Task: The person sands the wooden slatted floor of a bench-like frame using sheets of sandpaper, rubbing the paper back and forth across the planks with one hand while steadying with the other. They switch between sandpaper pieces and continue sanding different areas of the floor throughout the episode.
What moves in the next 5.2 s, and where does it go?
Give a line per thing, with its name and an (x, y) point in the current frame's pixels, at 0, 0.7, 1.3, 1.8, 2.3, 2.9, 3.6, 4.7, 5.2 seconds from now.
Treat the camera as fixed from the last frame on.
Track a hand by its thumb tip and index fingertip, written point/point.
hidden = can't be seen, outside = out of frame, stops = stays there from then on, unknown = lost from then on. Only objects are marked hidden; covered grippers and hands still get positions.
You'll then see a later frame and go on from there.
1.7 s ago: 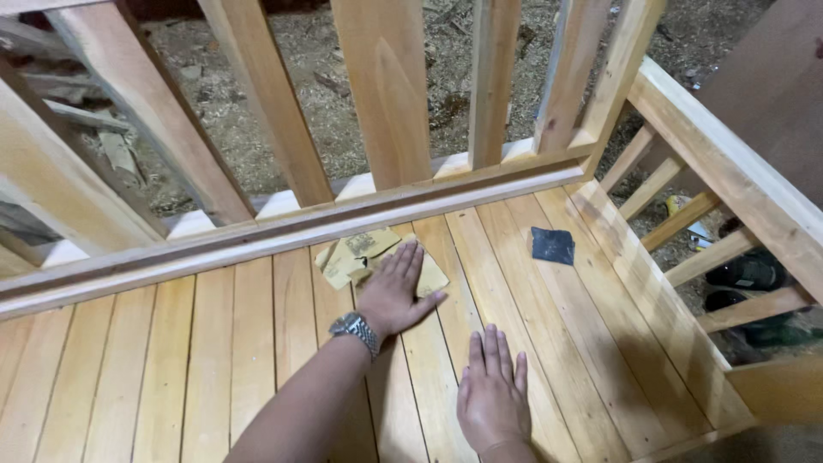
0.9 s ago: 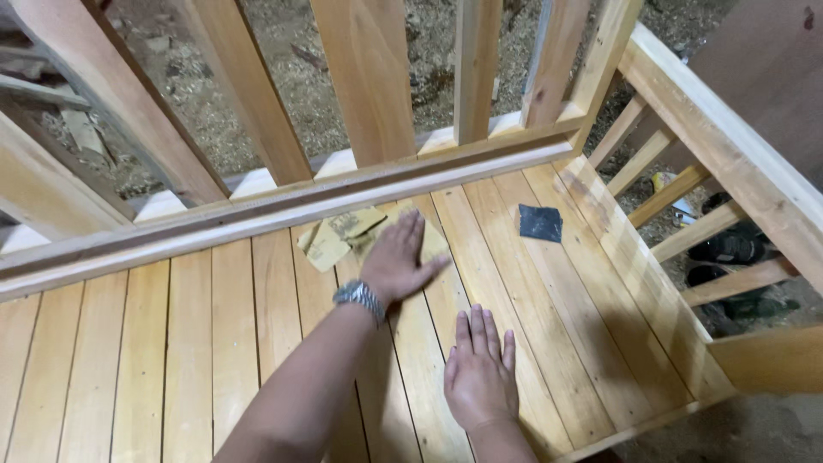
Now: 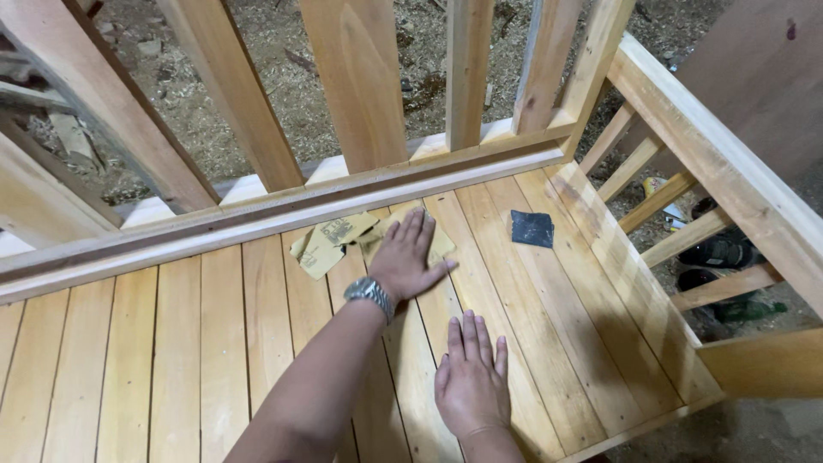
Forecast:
yellow-backed sandpaper sheet: (414, 235) (413, 245) (412, 237) (410, 245) (412, 244) (409, 272) (406, 255) (417, 277) (419, 278)
left hand: (456, 263)/(428, 218) (451, 267)/(429, 220) (453, 254)/(423, 214) (454, 264)/(425, 217) (456, 262)/(427, 219) (447, 290)/(420, 242) (446, 275)/(422, 228) (449, 297)/(433, 251) (454, 300)/(438, 252)
right hand: (445, 360)/(455, 318) (443, 359)/(455, 318) (445, 359)/(457, 320) (446, 357)/(457, 317) (445, 355)/(456, 316) (445, 355)/(455, 313) (442, 357)/(454, 318) (522, 252)/(524, 216) (499, 222)/(495, 220)

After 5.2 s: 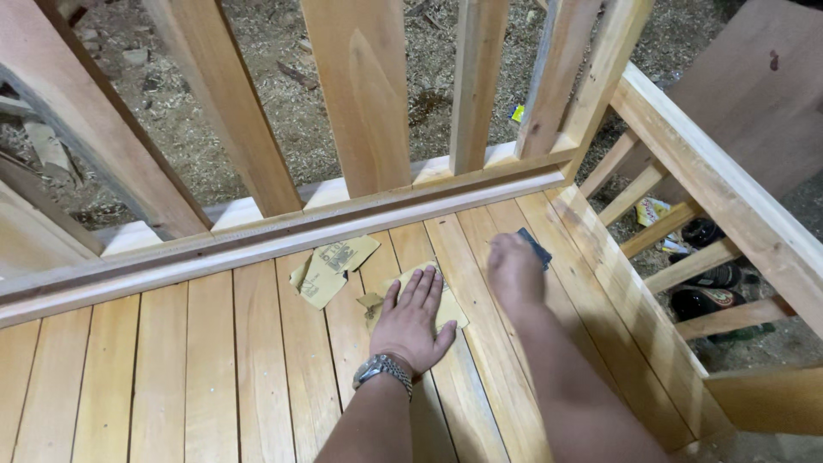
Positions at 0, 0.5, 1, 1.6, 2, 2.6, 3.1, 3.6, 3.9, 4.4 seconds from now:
yellow-backed sandpaper sheet: (417, 300) (418, 303) (418, 303) (396, 305) (418, 303) (414, 299) (409, 299) (414, 299) (414, 295) (408, 286)
small dark sandpaper square: (534, 251) (525, 256) (559, 257) (377, 271) (366, 268) stops
left hand: (453, 322)/(435, 272) (453, 327)/(436, 275) (452, 324)/(436, 273) (454, 330)/(437, 294) (452, 328)/(435, 275) (449, 326)/(431, 273) (446, 326)/(430, 274) (446, 319)/(431, 270) (446, 317)/(428, 267) (441, 304)/(418, 255)
right hand: (497, 243)/(492, 240) (431, 256)/(434, 220) (542, 263)/(572, 238) (404, 278)/(403, 244) (489, 241)/(502, 210) (449, 293)/(460, 258) (454, 307)/(482, 272) (561, 317)/(595, 289) (442, 372)/(468, 329) (534, 365)/(562, 327)

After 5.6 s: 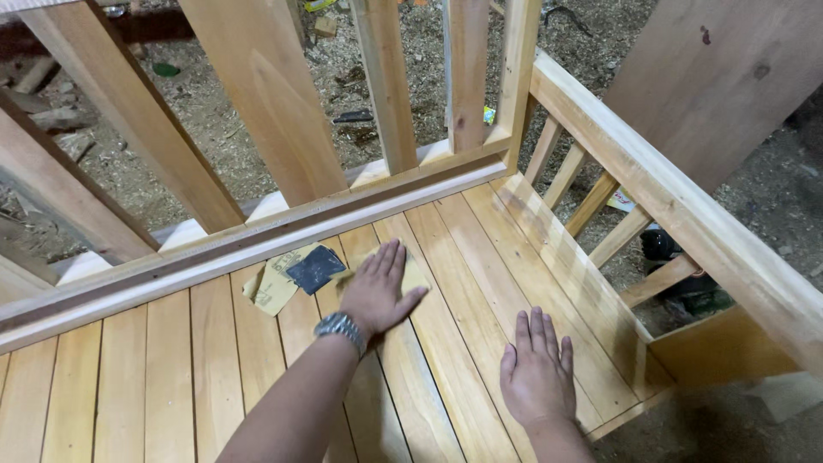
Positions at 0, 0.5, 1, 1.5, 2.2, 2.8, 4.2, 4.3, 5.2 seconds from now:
yellow-backed sandpaper sheet: (390, 273) (393, 277) (385, 256) (391, 249) (417, 261) (416, 244) (391, 249) (392, 252) (372, 253)
left hand: (425, 288)/(398, 244) (428, 293)/(404, 248) (419, 274)/(403, 229) (427, 260)/(399, 222) (454, 279)/(434, 234) (454, 256)/(430, 218) (425, 257)/(398, 223) (429, 266)/(399, 229) (406, 266)/(375, 233)

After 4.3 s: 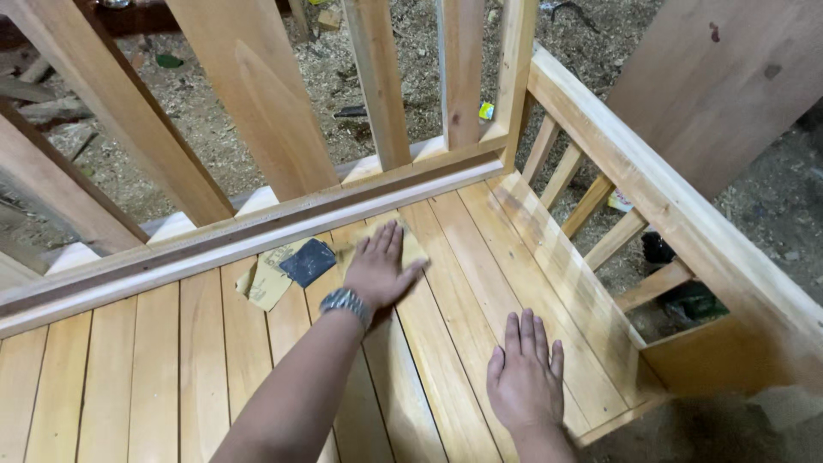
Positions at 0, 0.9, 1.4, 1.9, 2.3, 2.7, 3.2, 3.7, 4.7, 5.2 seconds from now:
yellow-backed sandpaper sheet: (388, 250) (368, 250) (362, 257) (360, 262) (355, 254) (349, 261) (356, 259) (375, 270) (398, 276) (423, 281)
left hand: (425, 264)/(397, 226) (402, 263)/(372, 230) (396, 272)/(366, 238) (398, 281)/(362, 247) (392, 259)/(350, 234) (389, 268)/(350, 236) (395, 280)/(364, 239) (408, 288)/(378, 246) (440, 299)/(411, 253) (463, 304)/(437, 255)

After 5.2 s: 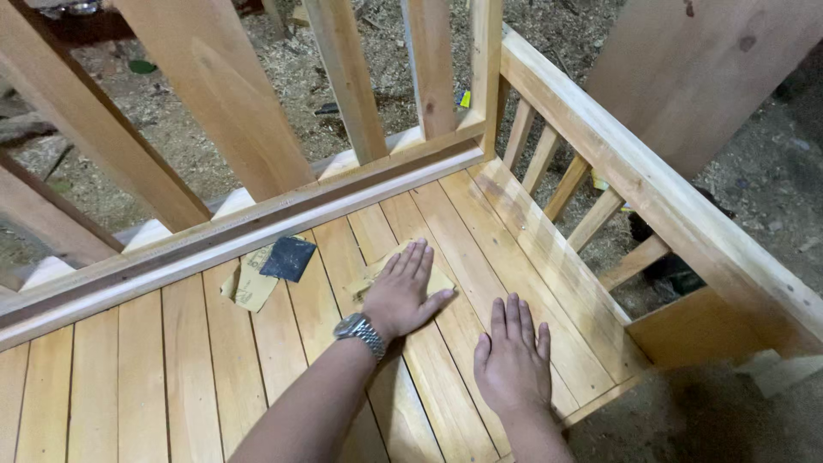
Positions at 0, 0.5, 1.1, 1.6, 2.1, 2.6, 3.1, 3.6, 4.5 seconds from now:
yellow-backed sandpaper sheet: (411, 273) (414, 255) (418, 262) (406, 270) (411, 261) (413, 269) (420, 280) (411, 262) (405, 318)
left hand: (452, 292)/(425, 246) (458, 267)/(433, 226) (458, 256)/(437, 217) (447, 264)/(417, 228) (439, 254)/(425, 219) (446, 265)/(439, 226) (455, 284)/(446, 241) (445, 261)/(436, 221) (440, 327)/(442, 280)

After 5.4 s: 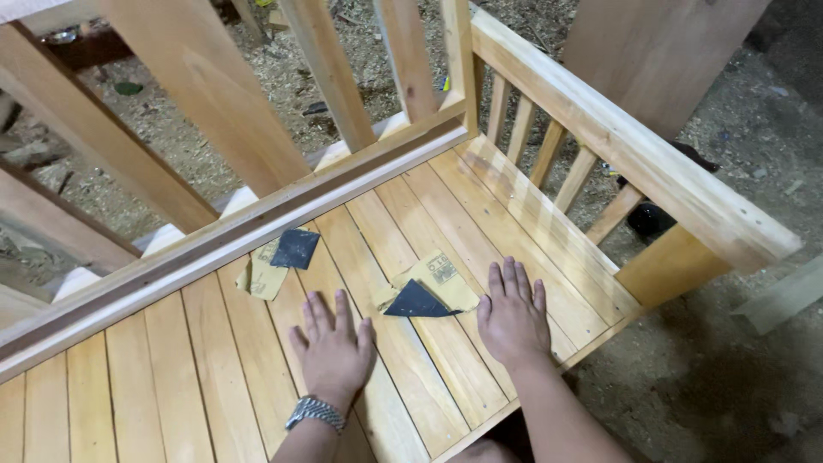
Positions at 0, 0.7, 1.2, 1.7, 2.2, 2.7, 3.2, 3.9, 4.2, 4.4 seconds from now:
yellow-backed sandpaper sheet: (430, 289) (438, 289) (438, 291) (438, 292) (507, 267) (489, 276) (483, 262) (463, 280) (458, 266) (456, 261)
left hand: (366, 319)/(337, 289) (375, 318)/(357, 288) (379, 318)/(359, 285) (379, 316)/(360, 284) (382, 317)/(361, 284) (394, 314)/(360, 288) (400, 317)/(377, 278) stops
right hand: (484, 299)/(498, 264) (416, 326)/(393, 295) (428, 319)/(432, 250) (434, 330)/(420, 284) (472, 292)/(483, 241) (460, 313)/(452, 277) (434, 264)/(432, 226) (412, 290)/(412, 247) (411, 286)/(406, 246) (406, 280)/(407, 240)

